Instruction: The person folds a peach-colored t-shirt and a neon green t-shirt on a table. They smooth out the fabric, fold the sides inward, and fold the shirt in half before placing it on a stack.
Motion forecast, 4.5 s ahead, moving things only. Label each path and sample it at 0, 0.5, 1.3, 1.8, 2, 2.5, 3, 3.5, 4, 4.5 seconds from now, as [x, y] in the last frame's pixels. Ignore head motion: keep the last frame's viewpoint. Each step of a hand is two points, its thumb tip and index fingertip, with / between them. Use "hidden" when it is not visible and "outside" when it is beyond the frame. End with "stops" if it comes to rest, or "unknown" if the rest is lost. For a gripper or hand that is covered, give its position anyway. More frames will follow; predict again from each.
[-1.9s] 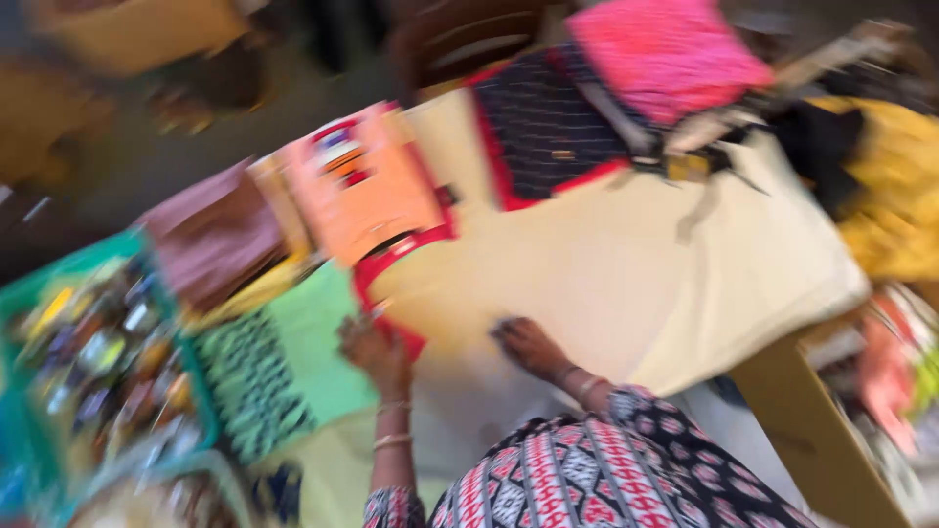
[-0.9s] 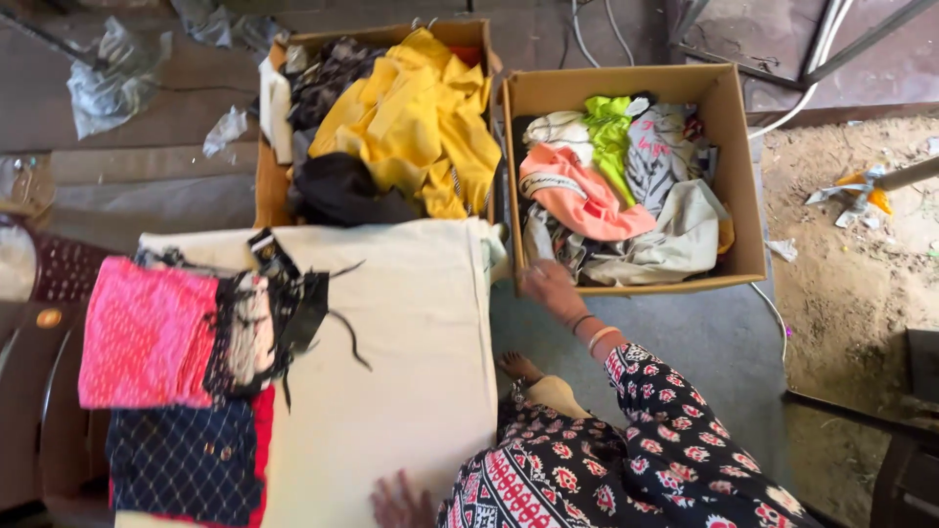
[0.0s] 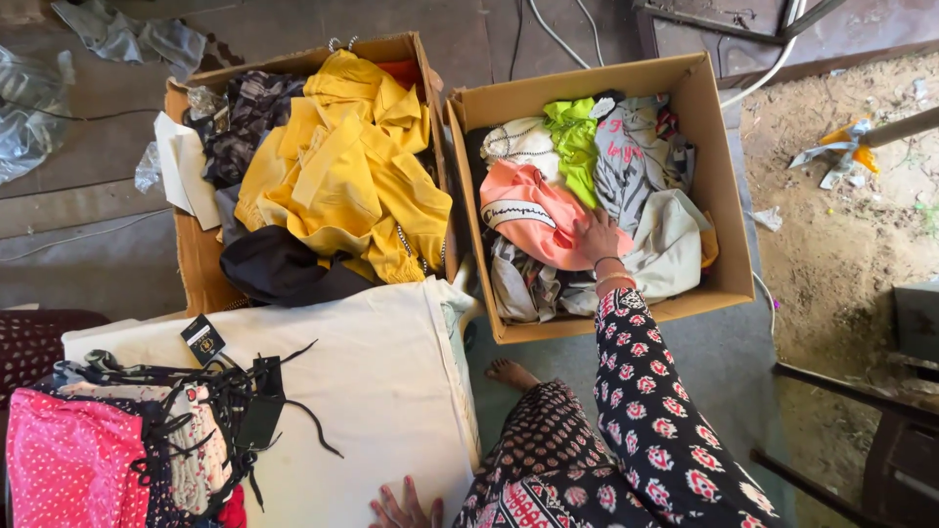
peach Champion t-shirt: [540, 216] [545, 234] [384, 460] outside outside outside outside outside outside outside
left hand: [441, 494]/[407, 476] [439, 491]/[405, 471] [355, 524]/[351, 479] outside outside outside outside outside outside outside
right hand: [570, 227]/[579, 217] [592, 231]/[595, 224] outside [358, 434]/[345, 430] [381, 449]/[346, 458] [227, 487]/[197, 478] [410, 475]/[374, 457] [419, 467]/[392, 474] [331, 445]/[321, 454] [200, 412]/[187, 428]

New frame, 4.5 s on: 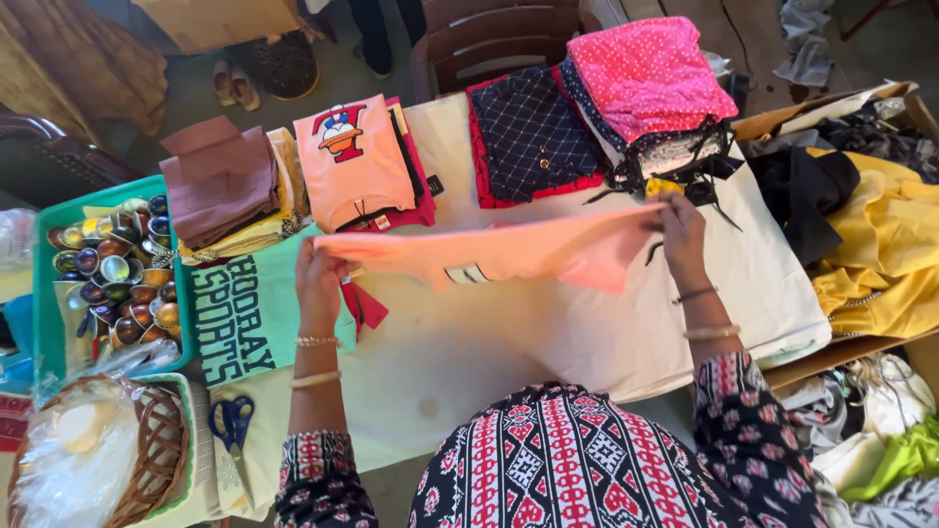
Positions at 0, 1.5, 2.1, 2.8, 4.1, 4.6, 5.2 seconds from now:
peach Champion t-shirt: [499, 252] [525, 294] [519, 298] [518, 298] [520, 296] [518, 301] [529, 311]
left hand: [322, 242]/[326, 240] [430, 399]/[432, 394] [417, 276]/[395, 262] [411, 252]/[397, 244] [400, 257]/[391, 253] [406, 263]/[402, 259] [435, 298]/[418, 280]
right hand: [665, 205]/[650, 199] [659, 325]/[658, 312] [598, 263]/[616, 228] [578, 231]/[592, 204] [590, 221]/[586, 201] [593, 227]/[596, 215] [626, 234]/[640, 226]

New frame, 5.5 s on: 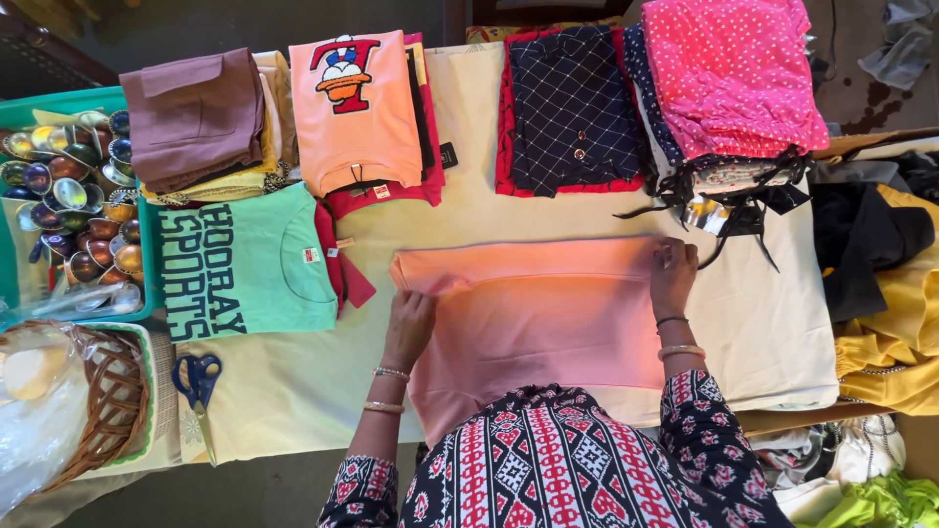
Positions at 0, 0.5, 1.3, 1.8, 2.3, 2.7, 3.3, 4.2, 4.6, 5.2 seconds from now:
peach Champion t-shirt: [531, 315] [538, 315] [530, 317] [531, 311] [533, 315] [532, 315] [526, 295] [527, 298] [528, 300] [532, 290]
left hand: [433, 303]/[432, 299] [436, 314]/[438, 306] [448, 289]/[414, 254] [414, 340]/[399, 311] [442, 415]/[430, 421] [421, 395]/[410, 387] [402, 328]/[398, 316] [451, 356]/[439, 331] [479, 360]/[472, 323] [510, 339]/[499, 300]
right hand: [657, 251]/[663, 240] [640, 248]/[648, 231] [619, 273]/[641, 242] [655, 314]/[673, 287] [658, 372]/[680, 355] [651, 391]/[653, 372] [649, 299]/[657, 290] [630, 322]/[632, 312] [627, 330]/[628, 314] [644, 283]/[677, 267]

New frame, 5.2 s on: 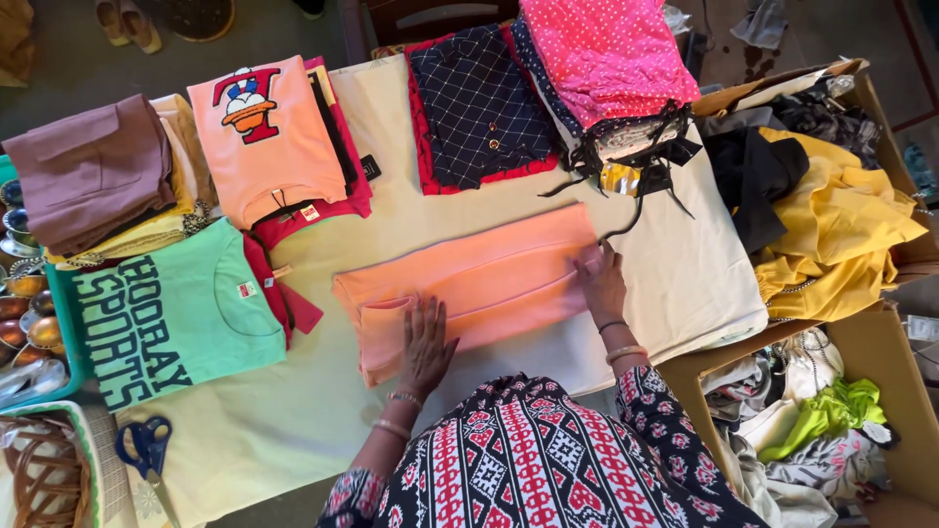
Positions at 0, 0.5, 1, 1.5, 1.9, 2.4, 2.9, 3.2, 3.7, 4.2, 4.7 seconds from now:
peach Champion t-shirt: [472, 286] [464, 295] [466, 295] [425, 312] [416, 314] [412, 317] [416, 315] [415, 314] [401, 317] [373, 339] [412, 331]
left hand: [458, 337]/[441, 300] [488, 314]/[472, 273] [488, 316]/[473, 276] [372, 322]/[395, 311] [380, 330]/[361, 308] [397, 322]/[369, 298] [401, 307]/[374, 277] [398, 329]/[364, 304] [407, 329]/[383, 299] [397, 332]/[381, 300] [394, 334]/[392, 305]
right hand: [577, 261]/[604, 240] [566, 241]/[592, 239] [572, 243]/[583, 247] [440, 285]/[452, 263] [396, 341]/[396, 334] [433, 310]/[435, 273] [445, 297]/[452, 258] [464, 331]/[476, 291] [423, 314]/[429, 287] [393, 298]/[381, 278] [434, 308]/[428, 290]

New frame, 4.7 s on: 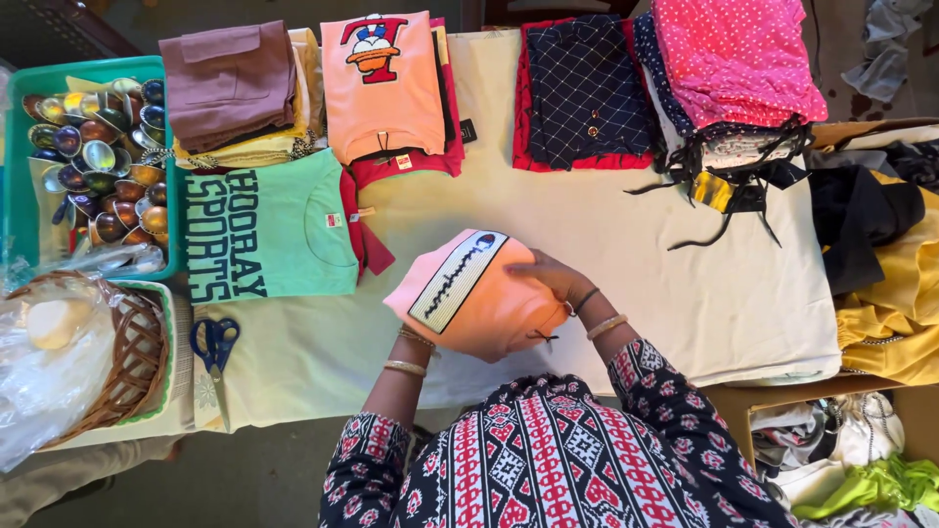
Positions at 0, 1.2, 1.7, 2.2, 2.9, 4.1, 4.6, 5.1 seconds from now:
peach Champion t-shirt: [477, 293] [345, 68] [354, 89] [361, 115] stops
plain neon green garment: [876, 488] [876, 488] [876, 488] [876, 488] [876, 488] [876, 488] [876, 488] [825, 520]
left hand: [470, 286]/[471, 260] [304, 92]/[283, 53] [307, 133]/[300, 98] [378, 121]/[357, 85] [522, 327]/[513, 290] [536, 414]/[563, 386] unknown
right hand: [508, 271]/[501, 255] [394, 92]/[399, 49] [399, 110]/[397, 69] [457, 221]/[454, 196] [588, 351]/[596, 321] [741, 527]/[751, 526] [726, 493]/[730, 493] [706, 513]/outside

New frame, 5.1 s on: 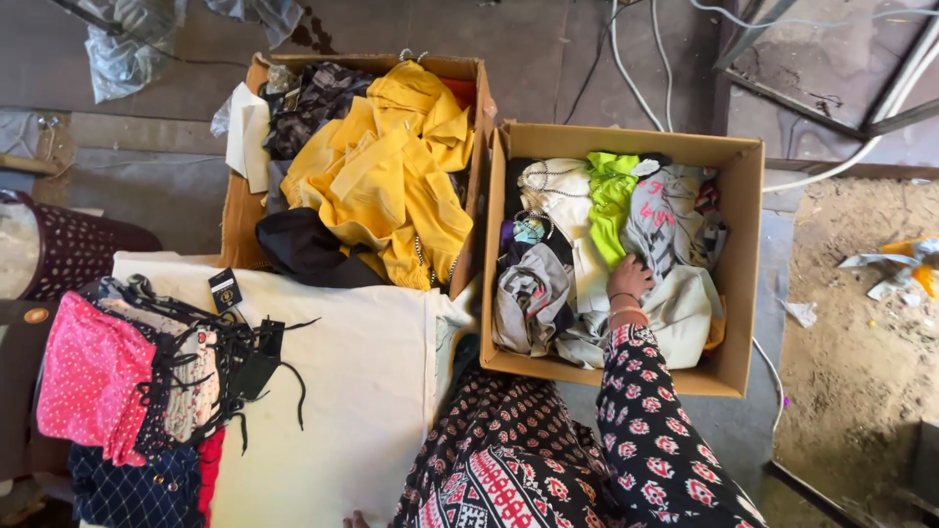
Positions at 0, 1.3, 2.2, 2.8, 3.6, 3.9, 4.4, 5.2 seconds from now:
plain neon green garment: [610, 205] [344, 465] [299, 452] [290, 435] stops
neon green printed t-shirt: hidden [572, 199] [572, 199] [572, 199] [592, 173] [606, 174] [573, 275] outside
left hand: [390, 515]/[359, 488] outside/[279, 488] outside [371, 443]/[360, 424] [373, 431]/[352, 406] [374, 425]/[351, 401] [382, 389]/[360, 364] [409, 504]/[405, 489]
right hand: [614, 268]/[631, 257] [437, 389]/[411, 370] [408, 324]/[378, 327] [544, 268]/[542, 262] [595, 193]/[605, 174] [644, 158]/[648, 143] [697, 213]/[718, 148] outside

